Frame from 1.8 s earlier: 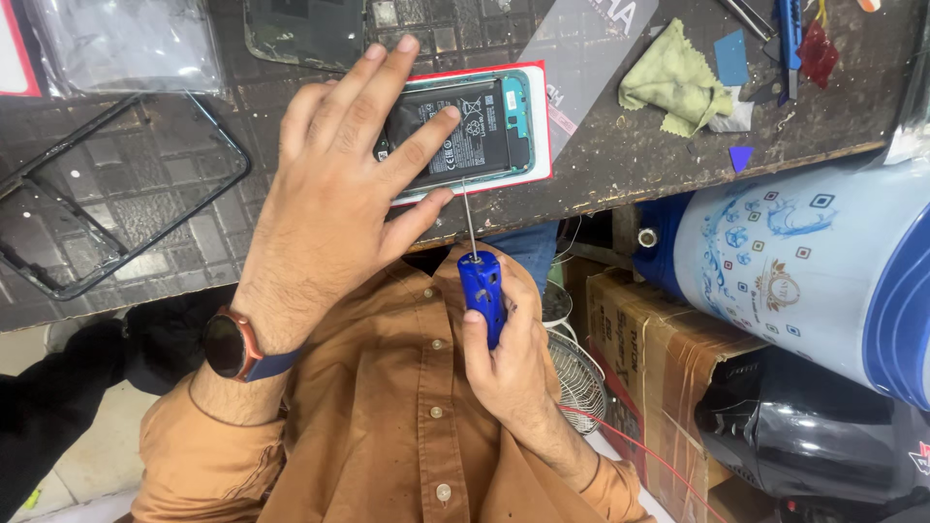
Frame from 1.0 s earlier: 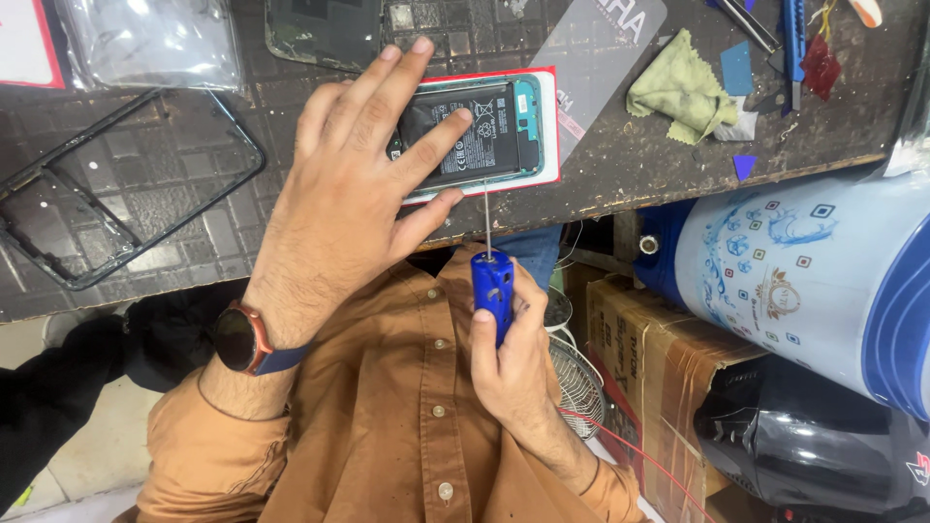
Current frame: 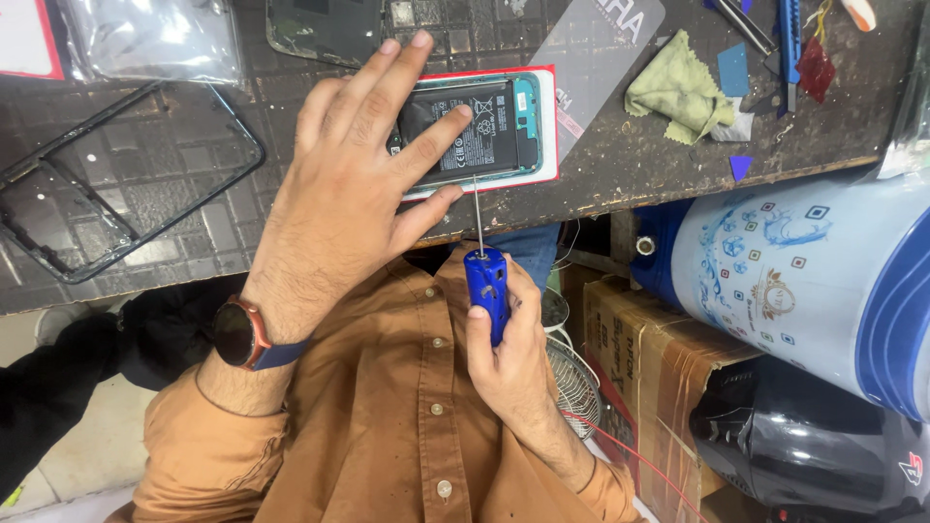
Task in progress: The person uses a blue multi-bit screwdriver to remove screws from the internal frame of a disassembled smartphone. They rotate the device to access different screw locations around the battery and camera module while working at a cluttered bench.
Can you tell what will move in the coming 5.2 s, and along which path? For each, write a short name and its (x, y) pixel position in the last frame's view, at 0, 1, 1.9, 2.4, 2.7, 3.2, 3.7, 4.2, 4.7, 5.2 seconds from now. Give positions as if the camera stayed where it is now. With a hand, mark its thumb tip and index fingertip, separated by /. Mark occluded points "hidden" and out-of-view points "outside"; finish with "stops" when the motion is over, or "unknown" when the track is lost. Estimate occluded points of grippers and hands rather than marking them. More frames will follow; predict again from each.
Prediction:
blue screwdriver: (485, 283) (481, 282) (481, 281) (481, 279) (476, 280) (470, 278) (467, 278) (465, 278) (462, 278) (480, 288)
left hand: (458, 196)/(462, 114) (457, 192)/(463, 109) (456, 189)/(464, 108) (443, 193)/(467, 111) (438, 196)/(468, 111) (437, 200)/(467, 110) (426, 206)/(470, 110) (409, 221)/(474, 109) (407, 218)/(471, 108) (393, 216)/(447, 81)
right hand: (478, 306)/(508, 260) (477, 303)/(501, 258) (476, 304)/(503, 257) (474, 301)/(499, 256) (470, 301)/(493, 259) (464, 301)/(485, 256) (460, 300)/(483, 256) (459, 299)/(481, 254) (456, 300)/(477, 257) (475, 310)/(500, 262)

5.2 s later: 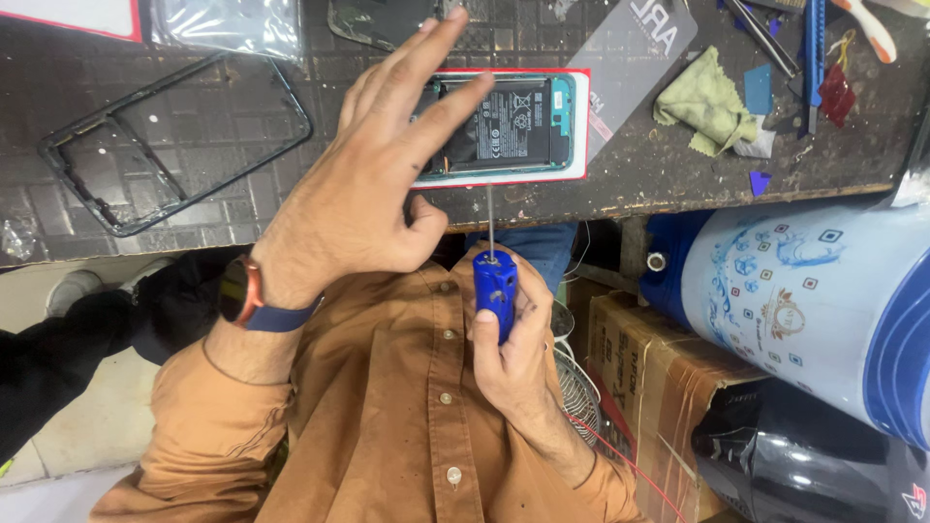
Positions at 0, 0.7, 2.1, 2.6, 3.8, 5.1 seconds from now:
teal opened smartphone: (478, 126) (480, 127) (478, 129) (475, 129) (464, 144) (473, 118)
blue screwdriver: (494, 286) (460, 281) (446, 275) (466, 293) (551, 306) (532, 365)
left hand: (420, 205)/(486, 78) (384, 198)/(402, 83) (391, 202)/(412, 87) (409, 183)/(405, 84) (453, 209)/(447, 103) (519, 194)/(543, 141)
right hand: (487, 307)/(515, 262) (457, 306)/(477, 261) (441, 300)/(462, 253) (466, 317)/(484, 264) (536, 330)/(557, 286) (522, 389)/(556, 324)

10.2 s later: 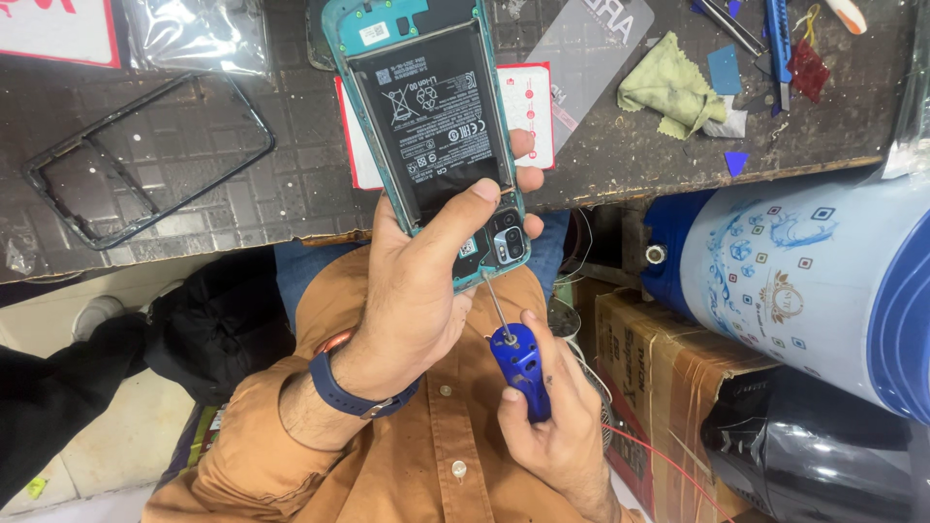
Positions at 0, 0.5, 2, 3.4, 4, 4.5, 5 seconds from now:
teal opened smartphone: (427, 125) (423, 124) (430, 128) (468, 84) (451, 111) (472, 102) (472, 102)
blue screwdriver: (519, 360) (521, 360) (525, 358) (546, 358) (563, 350) (559, 352) (533, 376)
left hand: (484, 185)/(503, 139) (478, 182)/(494, 135) (482, 185)/(502, 139) (472, 138)/(444, 102) (443, 115)/(437, 53) (504, 204)/(513, 163) (464, 353)/(451, 324)
right hand: (516, 385)/(534, 313) (518, 382)/(537, 311) (520, 380)/(543, 310) (533, 377)/(566, 312) (553, 372)/(587, 309) (553, 372)/(581, 308) (537, 399)/(549, 333)

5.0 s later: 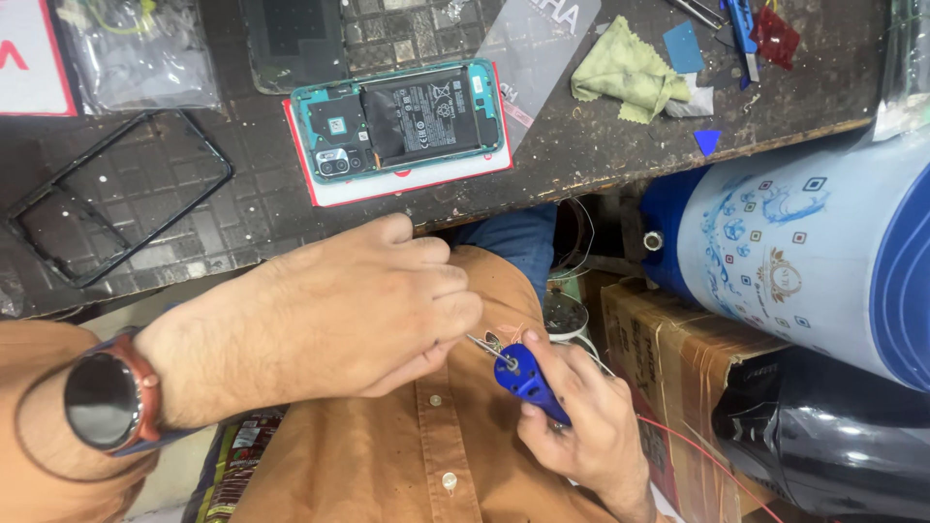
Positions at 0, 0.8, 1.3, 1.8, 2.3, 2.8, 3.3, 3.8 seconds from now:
teal opened smartphone: (397, 121) (397, 121) (409, 116) (414, 126) (419, 249) (430, 286) stops
blue screwdriver: (525, 376) (571, 351) (555, 349) (552, 343) (569, 352) (574, 347) (568, 352) (565, 357)
right hand: (532, 399)/(535, 332) (572, 372)/(584, 304) (554, 371)/(566, 301) (544, 361)/(562, 298) (560, 370)/(590, 312) (574, 371)/(589, 314) (570, 378)/(576, 317) (565, 381)/(571, 321)

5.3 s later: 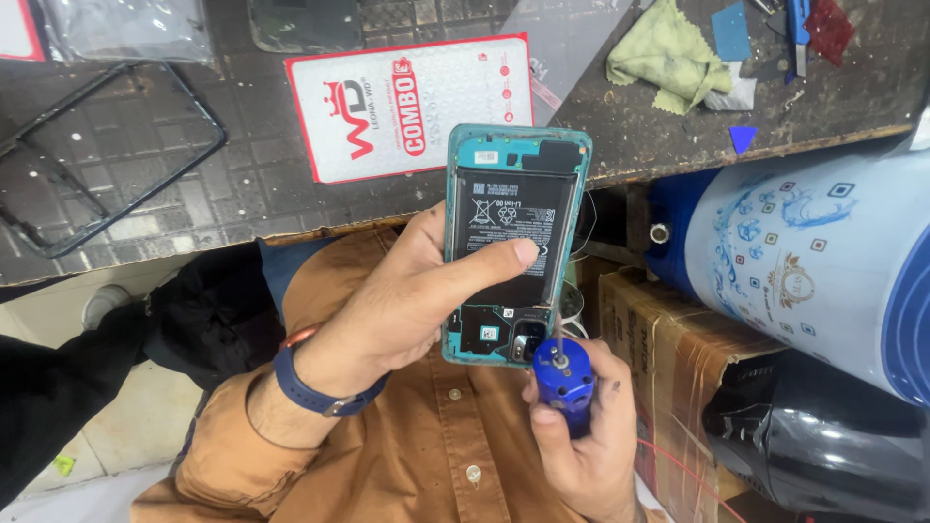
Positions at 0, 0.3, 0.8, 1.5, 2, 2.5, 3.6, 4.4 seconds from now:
teal opened smartphone: (510, 244) (508, 242) (410, 163) (420, 171) (407, 169) (398, 167) (387, 170) (383, 174)
blue screwdriver: (564, 379) (573, 370) (543, 397) (541, 394) (537, 394) (538, 394) (531, 395) (525, 401)
left hand: (530, 248)/(546, 215) (473, 209)/(555, 204) (264, 142)/(480, 122) (277, 159)/(486, 134) (267, 158)/(483, 137) (253, 166)/(466, 124) (250, 166)/(450, 123) (248, 175)/(428, 123)
right hand: (536, 406)/(571, 348) (544, 398)/(579, 341) (534, 420)/(562, 343) (531, 414)/(558, 341) (529, 416)/(548, 346) (529, 415)/(550, 345) (522, 416)/(540, 341) (514, 422)/(528, 347)

